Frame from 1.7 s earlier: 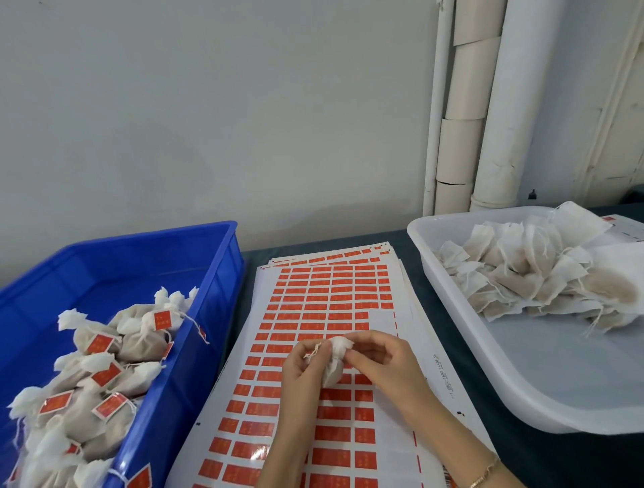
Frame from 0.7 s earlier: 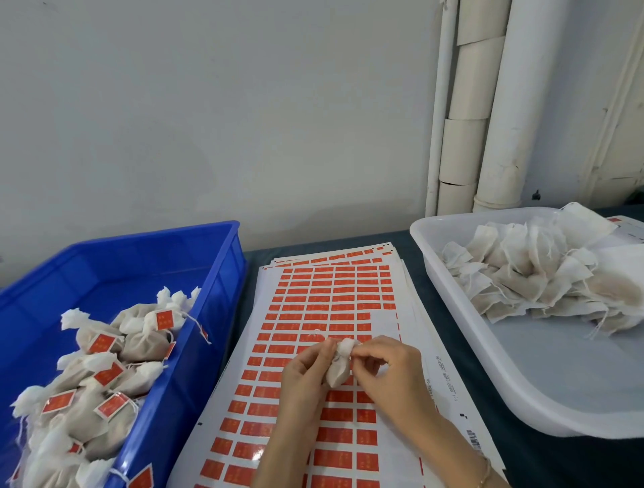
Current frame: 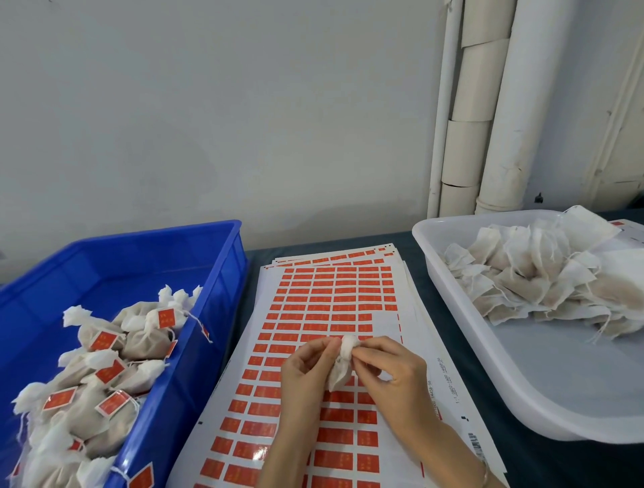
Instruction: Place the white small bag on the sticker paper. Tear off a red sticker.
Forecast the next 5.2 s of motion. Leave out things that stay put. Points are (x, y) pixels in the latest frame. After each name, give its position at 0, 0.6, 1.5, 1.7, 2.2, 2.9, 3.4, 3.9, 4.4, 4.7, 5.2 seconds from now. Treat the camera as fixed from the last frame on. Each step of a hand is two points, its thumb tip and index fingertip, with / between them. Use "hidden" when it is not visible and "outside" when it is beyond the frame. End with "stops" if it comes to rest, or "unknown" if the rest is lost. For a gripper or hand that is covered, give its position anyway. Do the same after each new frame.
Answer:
small white drawstring bag: (342, 364) (347, 365) (338, 367) (341, 367) (342, 367) (342, 320) (379, 333) (365, 342) stops
sheet of red stickers: (314, 372) (314, 372) (314, 372) (314, 372) (314, 372) (327, 372) (327, 372) (321, 362) stops
red sticker: (390, 307) (390, 307) (390, 307) (390, 307) (390, 307) (390, 307) (390, 307) (390, 307) (386, 320) stops
left hand: (341, 345)/(343, 337) (345, 344)/(351, 339) (345, 331)/(356, 345) (354, 345)/(358, 345) (347, 343)/(351, 341) (357, 307)/(365, 305) (406, 326)/(394, 307) (393, 331)/(382, 313) (387, 332)/(385, 319) stops
right hand: (350, 363)/(348, 344) (346, 358)/(349, 346) (361, 345)/(367, 341) (363, 344)/(369, 342) (378, 321)/(399, 302) (400, 325)/(404, 304) (402, 329)/(399, 310) (400, 320)/(391, 329) (389, 330)/(392, 332) (392, 332)/(394, 332) (394, 323)/(390, 331)

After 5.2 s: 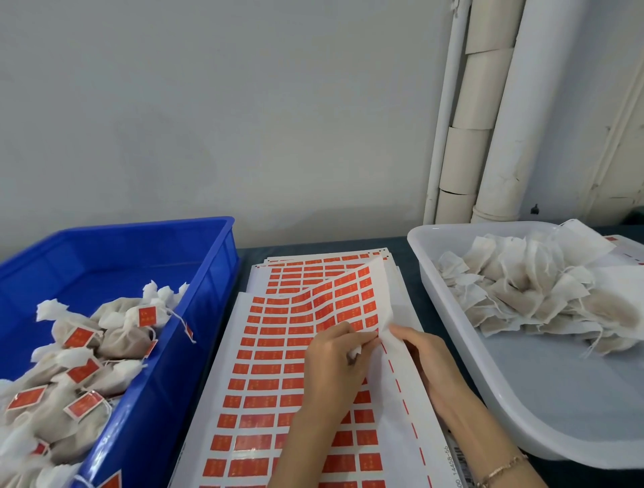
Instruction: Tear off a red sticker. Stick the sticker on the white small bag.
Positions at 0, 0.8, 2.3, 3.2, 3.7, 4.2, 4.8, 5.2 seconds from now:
small white drawstring bag: (354, 353) (321, 336) (335, 342) (340, 347) (336, 348) (329, 344) (333, 346) (337, 352)
red sticker: (372, 334) (347, 326) (390, 335) (376, 341) (374, 343) (360, 333) (363, 334) (370, 333)
left hand: (376, 340)/(374, 325) (341, 319)/(339, 316) (363, 333)/(365, 336) (371, 340)/(369, 338) (367, 336)/(369, 338) (358, 328)/(360, 332) (363, 332)/(364, 334) (367, 333)/(375, 343)
right hand: (385, 330)/(380, 338) (388, 329)/(385, 336) (392, 317)/(365, 332) (373, 330)/(373, 333) (371, 331)/(371, 336) (373, 323)/(369, 317) (371, 331)/(372, 320) (375, 329)/(373, 322)

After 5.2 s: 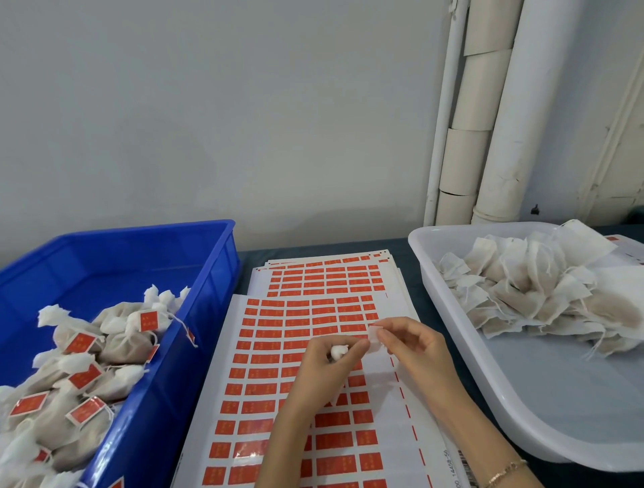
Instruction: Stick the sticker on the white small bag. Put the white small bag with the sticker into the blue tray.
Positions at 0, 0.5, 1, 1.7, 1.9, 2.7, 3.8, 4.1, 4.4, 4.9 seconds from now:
small white drawstring bag: (339, 355) (329, 353) (329, 358) (338, 354) (338, 353) (352, 354) (127, 319) (142, 319) (156, 319) (156, 319)
red sticker: (373, 338) (362, 342) (360, 339) (363, 340) (362, 342) (368, 338) (138, 306) (135, 314) (132, 323) (132, 323)
left hand: (369, 336)/(377, 346) (354, 330)/(358, 350) (349, 328)/(349, 348) (365, 336)/(370, 340) (367, 339)/(366, 339) (355, 344)/(349, 327) (127, 299)/(143, 298) (174, 271)/(190, 260) (365, 278)/(372, 273) (500, 318)/(490, 312)
right hand: (377, 331)/(375, 325) (370, 340)/(367, 327) (366, 346)/(360, 333) (366, 341)/(366, 331) (367, 341)/(367, 338) (368, 337)/(367, 332) (150, 291)/(140, 308) (189, 288)/(189, 285) (373, 296)/(364, 297) (530, 313)/(529, 324)

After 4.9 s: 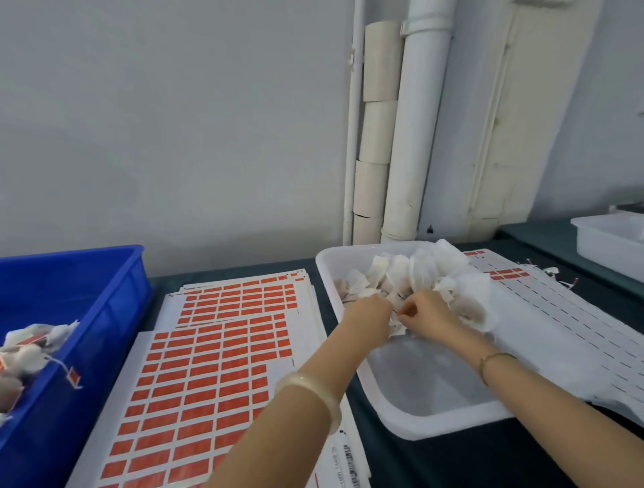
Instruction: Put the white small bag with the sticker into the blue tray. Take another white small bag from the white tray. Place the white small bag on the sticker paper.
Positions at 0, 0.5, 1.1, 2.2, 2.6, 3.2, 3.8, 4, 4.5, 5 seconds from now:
small white drawstring bag: (395, 320) (390, 325) (336, 275) (244, 407) (235, 421) (240, 400) (226, 371) (241, 371) (238, 385) (239, 387)
left hand: (383, 324)/(377, 320) (382, 325)/(373, 317) (338, 273)/(340, 268) (248, 363)/(258, 381) (261, 367)/(268, 386) (260, 390)/(256, 400) (238, 378)/(238, 357) (251, 381)/(257, 364) (235, 370)/(235, 372) (237, 370)/(249, 360)
right hand: (406, 318)/(406, 327) (388, 310)/(397, 317) (343, 266)/(339, 269) (270, 355)/(272, 363) (286, 345)/(291, 349) (296, 349)/(299, 355) (244, 381)/(248, 391) (236, 384)/(233, 391) (252, 368)/(252, 350) (247, 370)/(247, 358)

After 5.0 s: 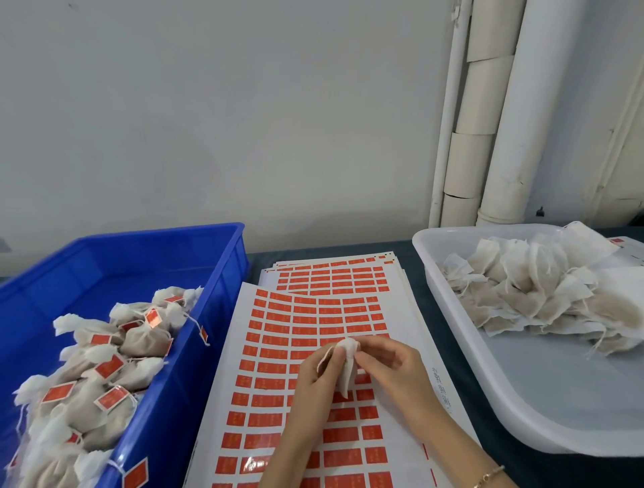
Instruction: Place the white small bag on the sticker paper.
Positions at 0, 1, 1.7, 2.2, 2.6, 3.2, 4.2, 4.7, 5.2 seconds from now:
small white drawstring bag: (346, 364) (344, 367) (349, 367) (351, 364) (356, 365) (355, 367) (350, 379) (348, 374) (345, 376)
left hand: (346, 347)/(355, 339) (341, 343)/(352, 346) (350, 349)/(347, 351) (350, 346)/(355, 339) (354, 348)/(363, 342) (353, 346)/(357, 342) (338, 347)/(361, 357) (347, 347)/(353, 345) (337, 350)/(355, 350)
right hand: (353, 349)/(352, 337) (350, 364)/(348, 355) (354, 372)/(355, 352) (355, 370)/(355, 348) (362, 366)/(362, 347) (351, 359)/(360, 346) (374, 345)/(379, 337) (377, 346)/(388, 323) (387, 328)/(397, 308)

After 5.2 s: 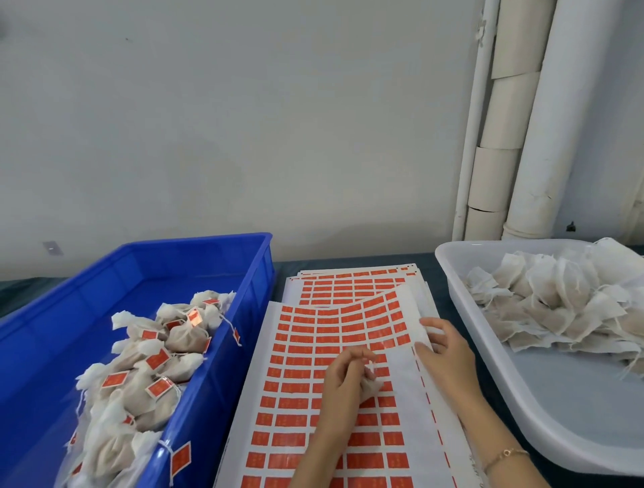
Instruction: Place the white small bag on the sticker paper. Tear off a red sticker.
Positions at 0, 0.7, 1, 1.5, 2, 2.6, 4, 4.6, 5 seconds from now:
small white drawstring bag: (367, 382) (370, 333) (371, 335) (371, 336) (365, 333) (340, 335) (368, 355) (371, 356) (374, 351)
red sticker: (404, 340) (404, 340) (400, 340) (399, 338) (397, 337) (376, 330) (402, 343) (399, 344) (416, 330)
left hand: (360, 357)/(377, 358) (411, 345)/(400, 331) (405, 347)/(396, 335) (401, 343)/(398, 334) (409, 344)/(401, 335) (365, 321)/(361, 320) (371, 336)/(377, 333) (375, 338)/(382, 338) (382, 335)/(387, 339)
right hand: (410, 338)/(419, 319) (412, 336)/(407, 339) (409, 335)/(406, 342) (409, 335)/(405, 339) (409, 334)/(406, 337) (415, 336)/(410, 346) (396, 340)/(388, 352) (389, 344)/(385, 349) (416, 323)/(395, 325)

